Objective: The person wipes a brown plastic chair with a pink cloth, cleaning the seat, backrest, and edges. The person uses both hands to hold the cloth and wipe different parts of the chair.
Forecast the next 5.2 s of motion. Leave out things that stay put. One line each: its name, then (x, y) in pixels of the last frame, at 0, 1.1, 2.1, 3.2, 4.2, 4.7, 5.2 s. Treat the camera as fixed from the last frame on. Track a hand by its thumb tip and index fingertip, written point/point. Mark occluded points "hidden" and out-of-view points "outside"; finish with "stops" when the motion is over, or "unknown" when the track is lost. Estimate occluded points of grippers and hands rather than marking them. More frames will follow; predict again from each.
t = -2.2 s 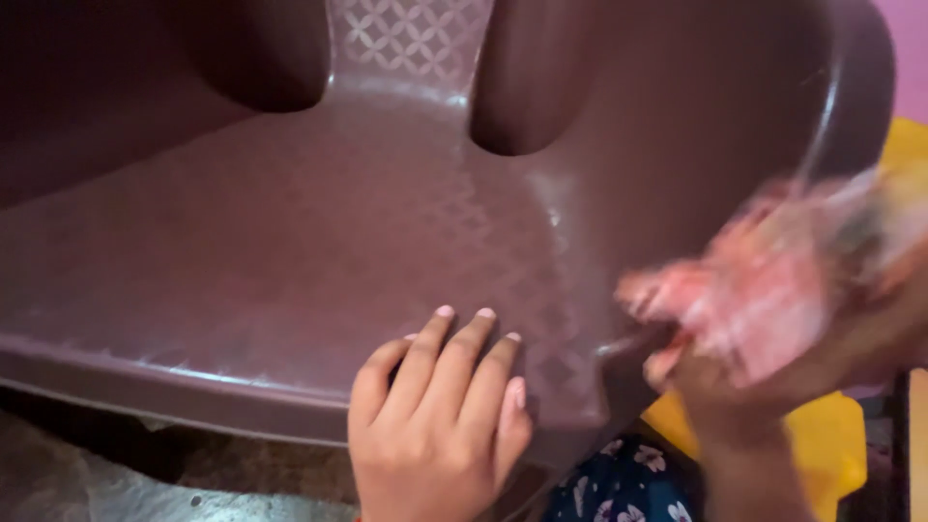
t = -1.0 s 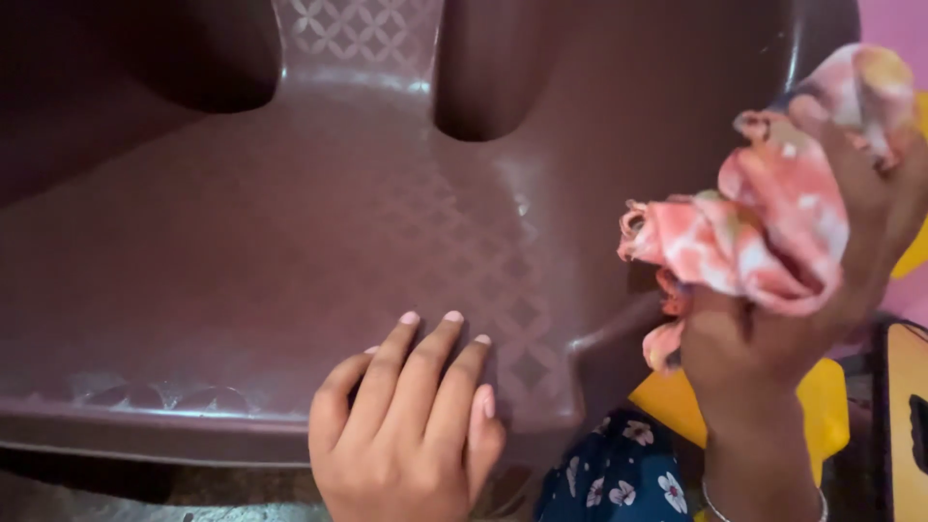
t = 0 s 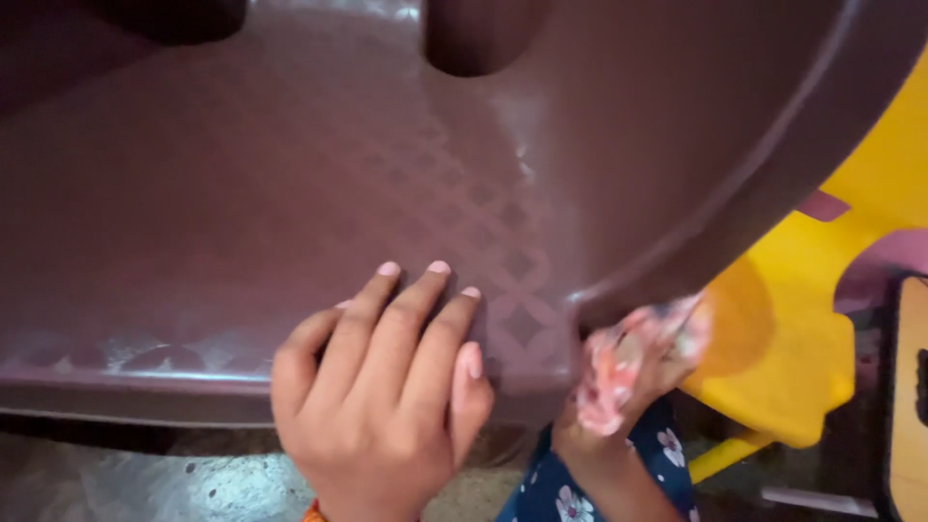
pink patterned cloth: (635, 355) (568, 418) (514, 445) (493, 435) (487, 443) (527, 416) (509, 414)
left hand: (471, 339)/(459, 292) (477, 332)/(468, 287) (489, 320)/(478, 282) (491, 315)/(478, 273) (498, 319)/(482, 280) (504, 344)/(497, 288) (555, 443)/(507, 397)
right hand: (550, 446)/(606, 389) (583, 391)/(597, 361) (557, 372)/(522, 358) (497, 376)/(497, 418) (499, 376)/(480, 402) (534, 386)/(523, 391) (531, 381)/(499, 378)

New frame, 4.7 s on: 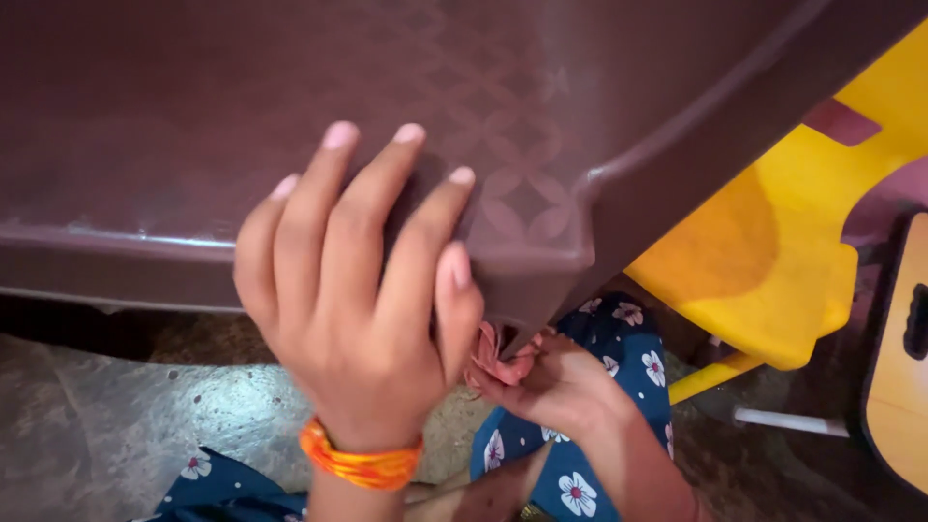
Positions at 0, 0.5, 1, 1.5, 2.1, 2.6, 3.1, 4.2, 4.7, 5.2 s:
pink patterned cloth: (500, 362) (478, 356) (539, 345) (556, 356) (542, 356) (543, 339) (338, 391) (166, 355) (152, 353) (132, 351)
left hand: (456, 240)/(454, 178) (524, 386)/(475, 335) (535, 368)/(489, 321) (526, 358)/(498, 325) (518, 366)/(501, 326) (526, 358)/(513, 318) (420, 364)/(380, 332) (204, 453)/(224, 405) unknown
right hand: (509, 333)/(497, 337) (505, 325)/(471, 320) (559, 346)/(564, 330) (544, 340)/(567, 309) (528, 359)/(571, 308) (554, 328)/(577, 257) (394, 471)/(382, 420) (222, 234)/(202, 99) (213, 251)/(202, 203) (240, 241)/(217, 211)

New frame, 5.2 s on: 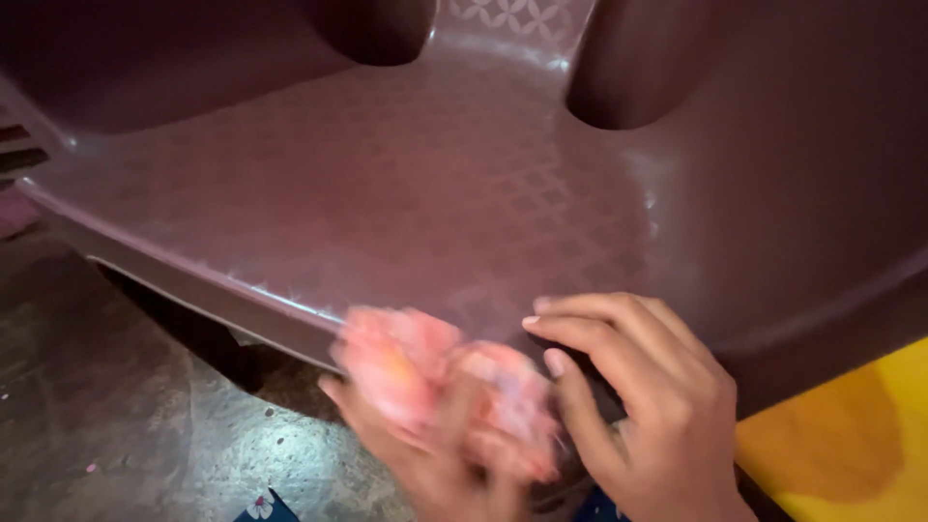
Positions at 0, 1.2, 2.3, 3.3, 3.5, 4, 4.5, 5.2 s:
pink patterned cloth: (442, 389) (418, 326) (170, 291) outside (24, 277) (13, 295) (20, 284) (28, 229)
left hand: (377, 418)/(292, 387) (428, 354)/(399, 282) (174, 310)/(165, 249) outside/(2, 265) (31, 295)/outside (3, 301)/outside outside (53, 229)/outside
right hand: (554, 343)/(546, 323) (533, 394)/(543, 337) (333, 368)/(356, 279) (245, 352)/(273, 263) (250, 351)/(256, 267) (277, 352)/(269, 270) (284, 352)/(286, 271) (286, 351)/(285, 272)

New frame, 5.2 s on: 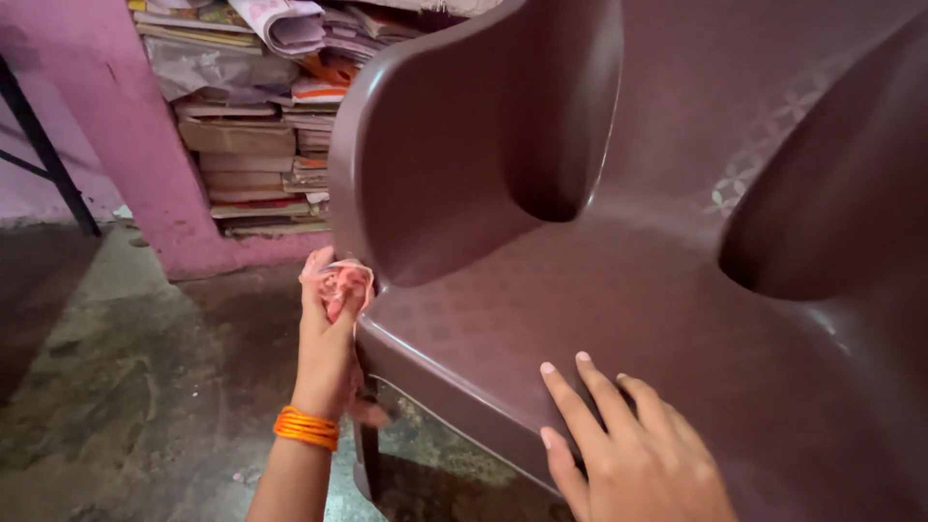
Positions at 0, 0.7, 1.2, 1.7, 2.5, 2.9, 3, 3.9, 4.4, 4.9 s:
pink patterned cloth: (341, 290) (329, 373) (324, 415) (326, 452) (305, 340) (312, 330) (329, 307) (464, 294) (501, 286) (559, 328)
left hand: (356, 293)/(330, 257) (342, 394)/(321, 379) (330, 439)/(337, 432) (320, 460)/(339, 455) (310, 391)/(317, 353) (319, 373)/(328, 330) (343, 364)/(342, 321) (520, 327)/(500, 304) (562, 316)/(552, 316) (512, 171)/(544, 213)
right hand: (547, 432)/(554, 367) (547, 421)/(549, 363) (562, 417)/(556, 362) (571, 405)/(570, 368) (555, 422)/(554, 365) (536, 419)/(543, 362) (535, 421)/(544, 363) (531, 430)/(559, 366) (520, 446)/(553, 381) (520, 456)/(551, 385)

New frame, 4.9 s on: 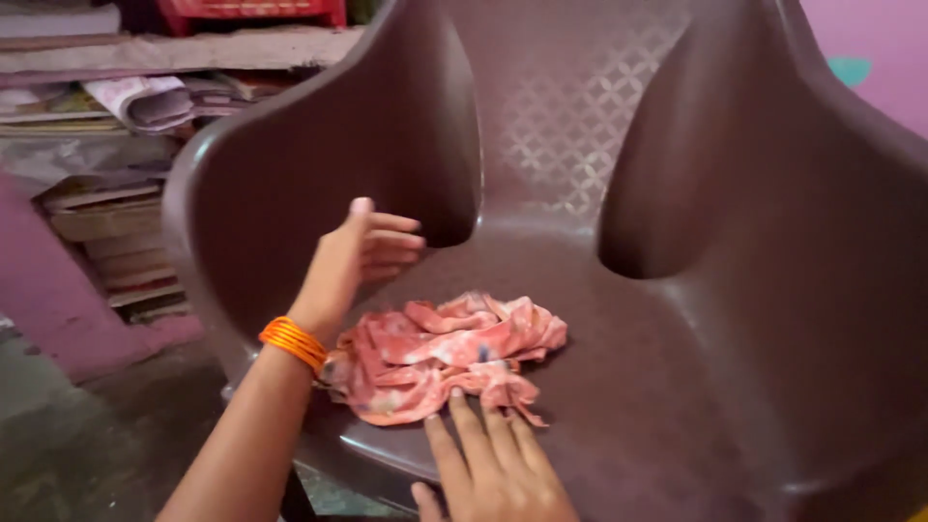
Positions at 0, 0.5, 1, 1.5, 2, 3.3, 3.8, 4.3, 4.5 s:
pink patterned cloth: (442, 355) (394, 352) (385, 329) (402, 298) (466, 290) (571, 288) (581, 296) (585, 289) (564, 311)
left hand: (368, 214)/(418, 245) (294, 231)/(358, 252) (269, 236)/(343, 243) (317, 234)/(361, 264) (410, 255)/(404, 265) (395, 223)/(402, 275) (396, 225)/(399, 279) (410, 214)/(411, 267) (406, 214)/(412, 264)
right hand: (423, 491)/(441, 413) (409, 340)/(455, 285) (400, 349)/(387, 325) (405, 326)/(392, 281) (455, 316)/(449, 294) (547, 304)/(554, 271) (563, 303)/(567, 267) (545, 303)/(552, 272) (540, 347)/(548, 326)

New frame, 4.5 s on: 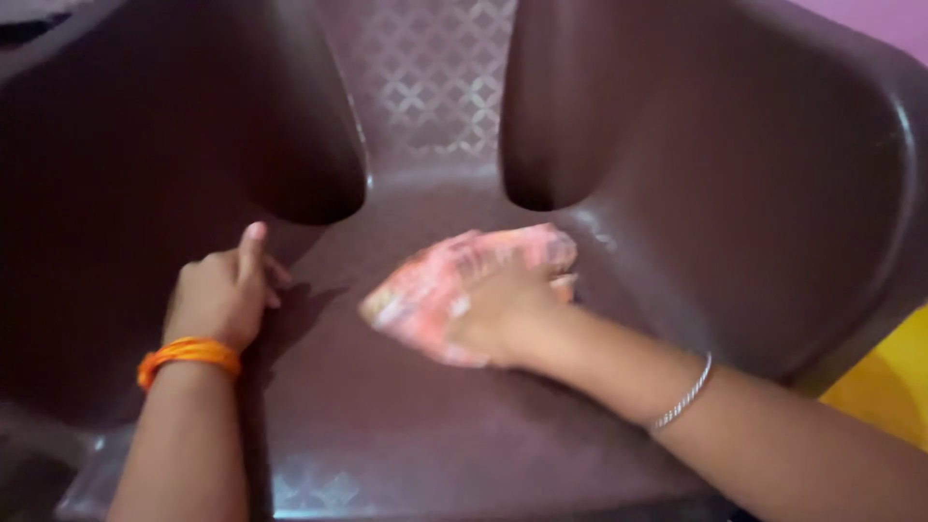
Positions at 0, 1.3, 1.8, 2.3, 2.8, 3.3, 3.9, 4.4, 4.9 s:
pink patterned cloth: (464, 287) (434, 281) (427, 305) (463, 284) (490, 293) (504, 333) (378, 314) (298, 369) (325, 366)
left hand: (257, 222)/(283, 277) (275, 225)/(294, 282) (457, 299)/(454, 261) (488, 323)/(488, 286) (519, 331)/(515, 276) (542, 374)/(529, 303) (443, 354)/(438, 301) (332, 421)/(322, 347) (340, 384)/(339, 341)
right hand: (447, 332)/(452, 307) (412, 323)/(414, 289) (437, 232)/(435, 192) (477, 173)/(472, 207) (517, 153)/(481, 178) (500, 166)/(480, 179) (482, 182)/(470, 187) (467, 195)/(459, 201) (467, 199)/(457, 206)

